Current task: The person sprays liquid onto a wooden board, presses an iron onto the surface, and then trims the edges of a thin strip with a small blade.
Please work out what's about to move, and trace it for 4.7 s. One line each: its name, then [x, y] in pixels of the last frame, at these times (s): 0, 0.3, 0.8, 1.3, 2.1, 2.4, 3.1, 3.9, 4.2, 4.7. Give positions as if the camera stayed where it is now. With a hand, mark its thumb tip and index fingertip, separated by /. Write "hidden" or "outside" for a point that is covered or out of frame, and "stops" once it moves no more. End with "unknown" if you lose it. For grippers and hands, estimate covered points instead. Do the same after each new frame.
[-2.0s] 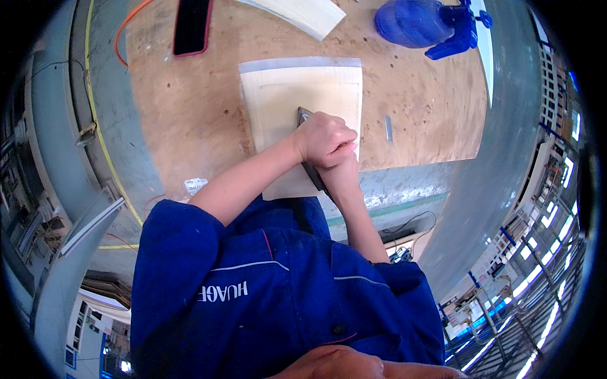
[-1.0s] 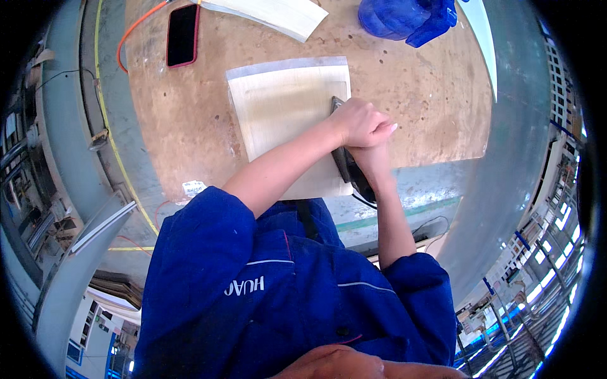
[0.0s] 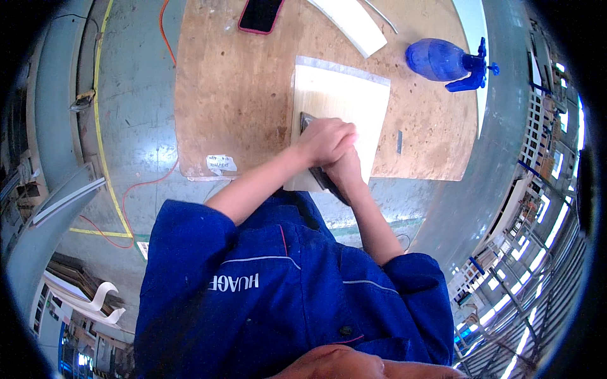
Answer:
black electric iron: [322, 163] [324, 156] [327, 116] [337, 158] [344, 136] [352, 119] [351, 162] [384, 122] [385, 115] [375, 178]
left hand: [350, 139]/[347, 136] [283, 154]/[283, 150] [282, 190]/[276, 193] [289, 162]/[285, 159] [375, 134]/[376, 127] [381, 105]/[381, 100] [376, 162]/[373, 157] [396, 108]/[394, 106] [402, 83]/[401, 80] [383, 179]/[379, 168]
right hand: [317, 151]/[326, 139] [317, 143]/[332, 129] [317, 89]/[334, 79] [332, 131]/[350, 123] [345, 136]/[348, 128] [349, 109]/[352, 104] [346, 161]/[351, 158] [367, 118]/[371, 120] [372, 90]/[375, 87] [354, 180]/[359, 178]

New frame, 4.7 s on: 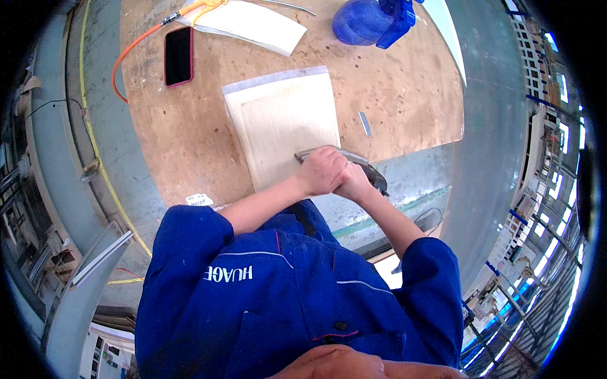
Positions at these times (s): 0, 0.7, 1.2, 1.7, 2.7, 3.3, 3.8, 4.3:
black electric iron: [345, 171] [352, 133] [352, 113] [351, 104] [353, 153] [351, 118] [345, 141] [330, 178]
left hand: [348, 171]/[343, 160] [350, 135]/[344, 128] [351, 109]/[346, 104] [341, 72]/[335, 72] [364, 164]/[346, 155] [359, 116]/[342, 106] [351, 129]/[338, 119] [329, 179]/[318, 174]
right hand: [327, 179]/[333, 175] [332, 150]/[337, 149] [331, 127]/[337, 127] [320, 91]/[327, 87] [342, 174]/[348, 176] [337, 131]/[343, 132] [325, 135]/[327, 131] [307, 186]/[314, 186]

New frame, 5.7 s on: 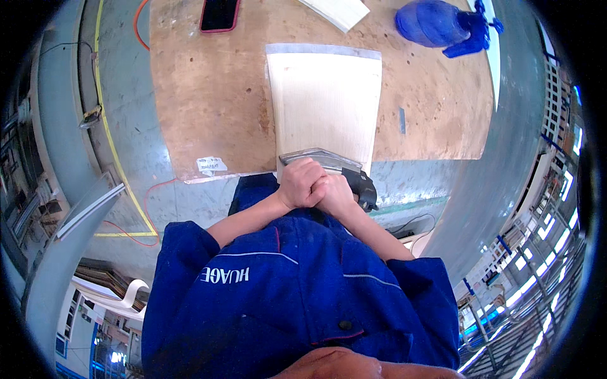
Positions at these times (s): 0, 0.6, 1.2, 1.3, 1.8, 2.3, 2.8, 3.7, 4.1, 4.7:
black electric iron: [332, 176] [330, 137] [314, 97] [318, 97] [314, 157] [324, 185] [351, 184] [340, 184] [362, 176] [375, 146]
left hand: [326, 182]/[320, 176] [324, 139]/[316, 134] [326, 49]/[321, 51] [322, 50]/[317, 52] [300, 122]/[296, 119] [313, 170]/[305, 167] [363, 175]/[359, 169] [274, 130]/[269, 80] [276, 120]/[275, 69] [277, 121]/[270, 68]
right hand: [311, 189]/[316, 192] [307, 152]/[312, 153] [298, 66]/[307, 60] [295, 69]/[304, 61] [280, 138]/[289, 125] [293, 172]/[300, 168] [336, 169]/[342, 166] [336, 176]/[353, 171] [359, 163]/[375, 154] [369, 126]/[383, 119]

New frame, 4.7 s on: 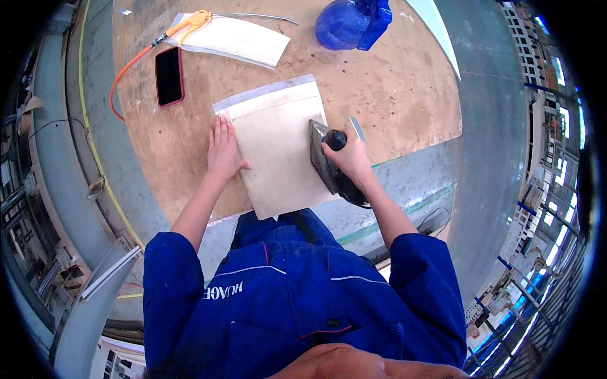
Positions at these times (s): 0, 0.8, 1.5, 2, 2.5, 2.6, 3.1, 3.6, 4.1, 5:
black electric iron: [337, 163] [321, 101] [287, 175] [295, 113] [296, 176] [290, 186] [253, 194] [244, 142] [252, 190] [303, 199]
left hand: [247, 167]/[227, 122] [250, 164]/[230, 121] [260, 219]/[253, 213] [282, 185]/[282, 184] [283, 184]/[283, 182] [280, 192]/[280, 189] [277, 210]/[277, 209] [281, 210]/[281, 210] [268, 210]/[274, 204] [261, 208]/[266, 204]
right hand: [324, 147]/[338, 135] [305, 68]/[323, 62] [274, 155]/[288, 137] [263, 82]/[276, 71] [266, 150]/[274, 134] [265, 163]/[274, 144] [242, 173]/[256, 152] [232, 115]/[252, 95] [236, 163]/[254, 145] [290, 178]/[308, 167]

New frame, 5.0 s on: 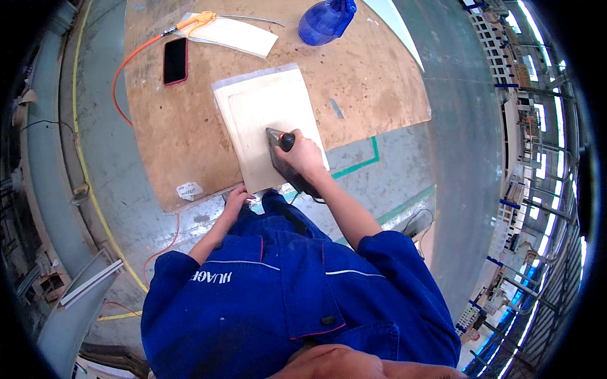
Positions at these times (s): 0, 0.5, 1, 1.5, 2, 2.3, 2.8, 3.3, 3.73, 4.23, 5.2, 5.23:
black electric iron: [292, 164] [324, 146] [396, 92] [390, 101] stops
small metal blade: [337, 108] [337, 108] [337, 108] [337, 108] [337, 108] [337, 108] [339, 107] [330, 104] [329, 104] [251, 103] [247, 116] [247, 116]
left hand: [250, 194]/[254, 190] [241, 197]/[243, 193] [221, 228]/[220, 230] [213, 218]/[214, 219] [453, 366]/[452, 371] outside [164, 177]/[160, 166] [174, 167]/[157, 168] [184, 162]/[172, 154] [183, 167]/[172, 158] stops
right hand: [279, 150]/[295, 141] [313, 123]/[325, 114] [399, 77]/[406, 77] [387, 110]/[394, 106] [353, 130]/[362, 121] [341, 126]/[342, 119] [334, 109]/[342, 104] [327, 109]/[334, 105] [334, 106]/[338, 102] [265, 105]/[265, 103] [257, 116]/[257, 115] [258, 119]/[258, 117]

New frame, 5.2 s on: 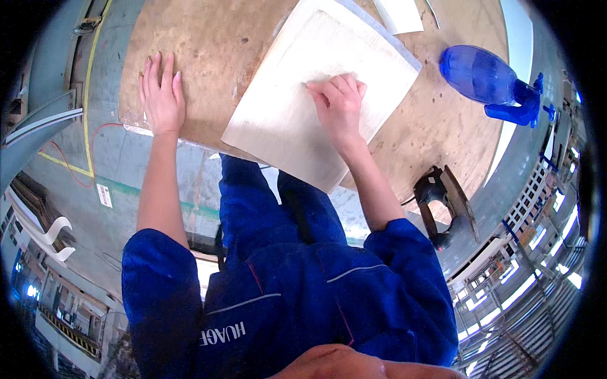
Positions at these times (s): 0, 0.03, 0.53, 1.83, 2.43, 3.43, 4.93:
small metal blade: [307, 85] [308, 85] [326, 49] hidden [336, 89] [399, 85] [371, 160]
left hand: [178, 74]/[172, 54] [179, 75]/[173, 54] [254, 133]/[265, 107] [254, 134]/[258, 104] [246, 132]/[250, 104] [245, 129]/[250, 100] [247, 112]/[250, 86]
right hand: [316, 85]/[318, 85] [315, 90]/[316, 89] [330, 57]/[334, 59] [323, 81]/[327, 87] [328, 94]/[329, 95] [374, 91]/[375, 89] [360, 132]/[355, 133]

